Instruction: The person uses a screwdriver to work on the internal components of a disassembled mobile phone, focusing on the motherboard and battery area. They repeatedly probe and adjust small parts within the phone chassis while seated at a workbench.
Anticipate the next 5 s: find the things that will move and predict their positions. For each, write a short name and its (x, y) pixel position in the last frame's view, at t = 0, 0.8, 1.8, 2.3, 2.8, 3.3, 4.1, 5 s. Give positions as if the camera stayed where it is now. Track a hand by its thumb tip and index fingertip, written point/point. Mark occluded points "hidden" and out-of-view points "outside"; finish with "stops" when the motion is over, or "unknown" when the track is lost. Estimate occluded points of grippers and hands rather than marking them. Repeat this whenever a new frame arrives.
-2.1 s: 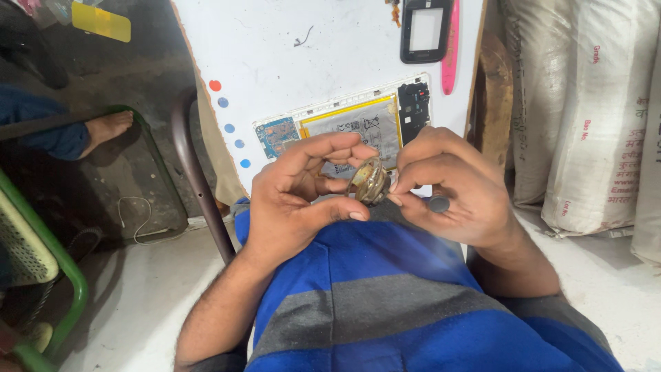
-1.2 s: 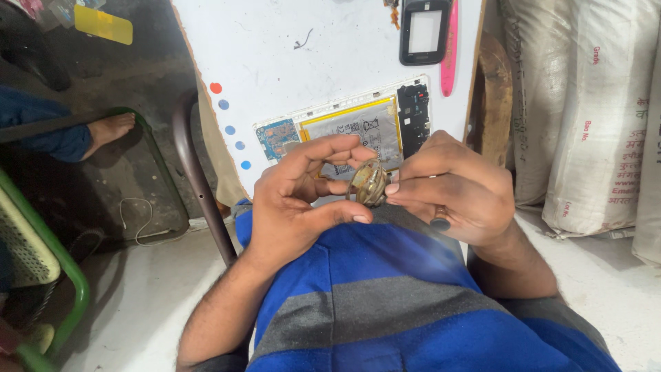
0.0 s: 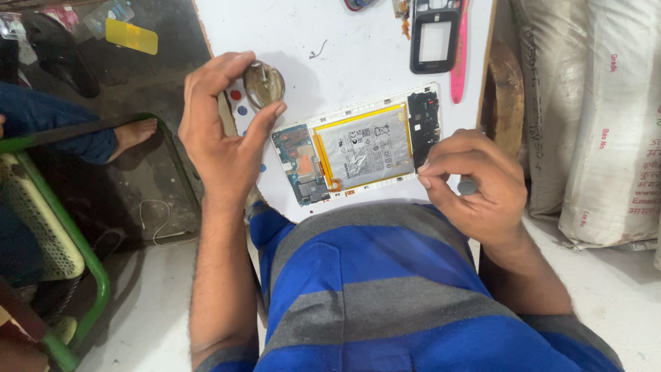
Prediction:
round brass-colored speaker magnet: (263, 85) (265, 56) (262, 53) (257, 21) outside stops
rose-gold precision screwdriver: (467, 186) (454, 188) (465, 177) (467, 178) (468, 175) (475, 172) (451, 176) (523, 153)
left hand: (288, 102)/(248, 65) (286, 90)/(252, 37) (280, 76)/(237, 28) (275, 45)/(234, 8) (267, 63)/(219, 18) (405, 196)/(405, 175) (412, 207)/(413, 194) (397, 187)/(397, 174)
right hand: (420, 175)/(432, 164) (411, 179)/(418, 170) (420, 171)/(429, 164) (420, 171)/(430, 166) (422, 170)/(431, 165) (422, 183)/(426, 176) (411, 196)/(409, 191) (520, 162)/(511, 121)

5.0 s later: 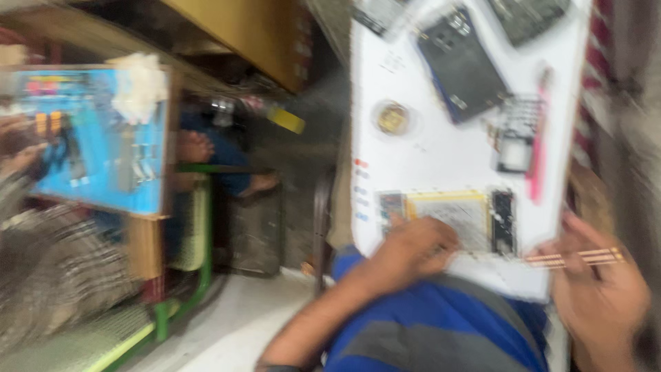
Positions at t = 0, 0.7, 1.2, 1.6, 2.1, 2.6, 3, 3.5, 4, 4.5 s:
rose-gold precision screwdriver: (573, 258) (512, 208) (507, 199) (504, 204) (505, 205) (509, 206) (503, 212) (509, 235) (527, 266) (518, 274)
left hand: (451, 260)/(453, 248) (457, 233)/(448, 220) (458, 236)/(449, 223) (457, 243)/(446, 231) (456, 250)/(448, 235) (456, 241)/(457, 229) (449, 232)/(449, 226) (455, 230)/(447, 222) (456, 243)/(449, 229) (455, 235)/(447, 222)
right hand: (569, 265)/(564, 230) (481, 211)/(484, 204) (480, 209)/(478, 203) (477, 216)/(478, 213) (479, 217)/(477, 216) (481, 220)/(477, 218) (475, 217)/(471, 217) (519, 244)/(491, 226) (522, 280)/(547, 251) (559, 281)/(517, 271)

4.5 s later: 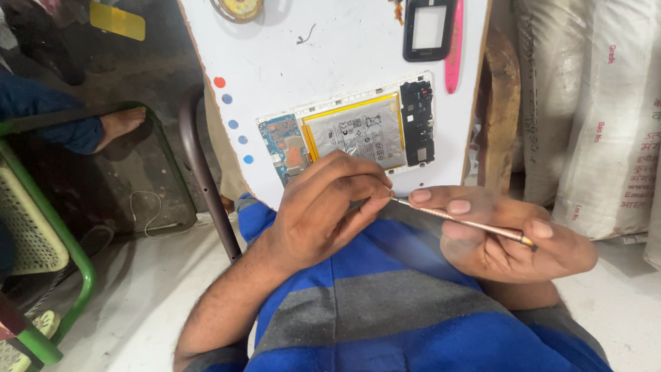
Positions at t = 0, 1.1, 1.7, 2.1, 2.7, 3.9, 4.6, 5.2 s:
rose-gold precision screwdriver: (465, 221) (453, 209) (495, 178) (507, 184) (461, 184) (442, 188) stops
left hand: (389, 200)/(376, 188) (393, 194)/(378, 187) (409, 205)/(395, 156) (381, 179)/(403, 161) (385, 169)/(404, 151) (390, 172)/(395, 140) (392, 176)/(392, 135) (391, 176)/(393, 135)
right hand: (509, 219)/(465, 222) (459, 209)/(445, 193) (486, 176)/(560, 155) (508, 179)/(572, 179) (457, 183)/(493, 177) (441, 190)/(466, 190) (441, 190)/(474, 191) (443, 187)/(471, 185)

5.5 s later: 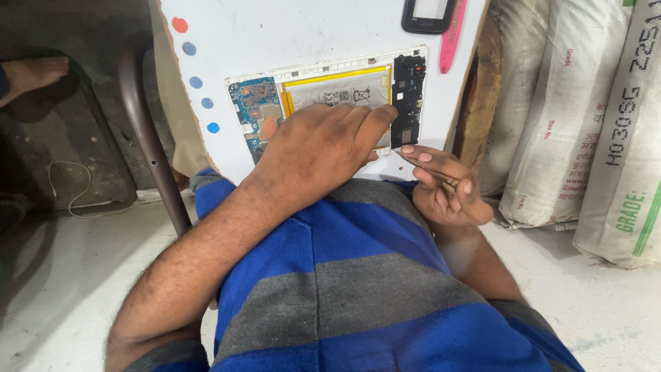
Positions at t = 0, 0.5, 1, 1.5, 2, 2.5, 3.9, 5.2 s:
rose-gold precision screwdriver: (430, 169) (422, 174) (420, 177) (423, 179) (419, 167) (413, 172) (422, 176) (425, 164)
left hand: (375, 156)/(382, 109) (376, 154)/(381, 110) (378, 150)/(380, 109) (380, 152)/(381, 108) (380, 148)/(382, 112) (373, 154)/(380, 115) (376, 161)/(376, 126) (379, 152)/(377, 121)
right hand: (422, 173)/(459, 175) (427, 184)/(430, 173) (410, 183)/(425, 190) (426, 182)/(424, 171) (406, 162)/(432, 162) (397, 161)/(422, 171) (406, 164)/(441, 179) (407, 149)/(453, 170)

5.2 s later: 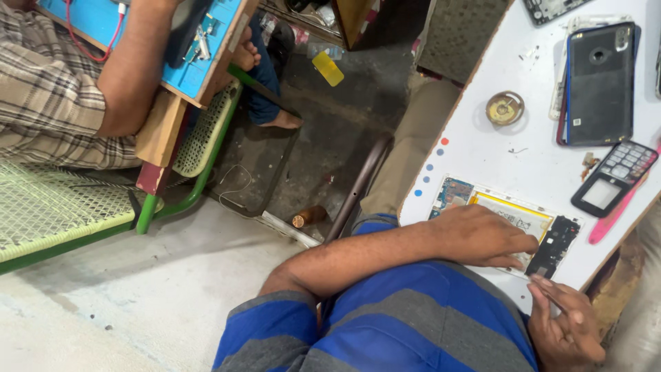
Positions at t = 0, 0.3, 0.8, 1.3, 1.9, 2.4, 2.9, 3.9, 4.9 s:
rose-gold precision screwdriver: (550, 301) (548, 296) (546, 302) (555, 305) (551, 289) (549, 288) stops
left hand: (518, 270)/(525, 250) (518, 268)/(526, 249) (519, 271)/(527, 253) (517, 265)/(528, 252) (530, 272)/(529, 254) (532, 272)/(530, 254) (532, 271)/(531, 252) (527, 250)/(542, 239) (526, 251)/(530, 244)
right hand: (534, 285)/(581, 312) (538, 289)/(574, 300) (535, 288)/(566, 297) (533, 281)/(538, 288) (558, 318)/(557, 297) (546, 306)/(560, 291) (544, 295)/(557, 302) (549, 322)/(556, 285) (541, 294)/(557, 289)

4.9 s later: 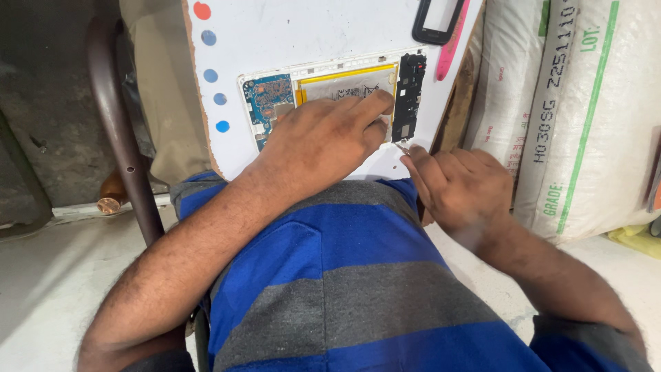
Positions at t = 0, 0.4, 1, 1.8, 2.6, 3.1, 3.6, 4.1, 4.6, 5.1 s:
right hand: (402, 164)/(414, 151) (419, 178)/(412, 152) (400, 164)/(416, 158) (403, 161)/(420, 161) (402, 164)/(421, 163) (403, 170)/(418, 157) (407, 170)/(422, 152) (410, 190)/(410, 158) (422, 175)/(411, 152) (403, 166)/(412, 154)

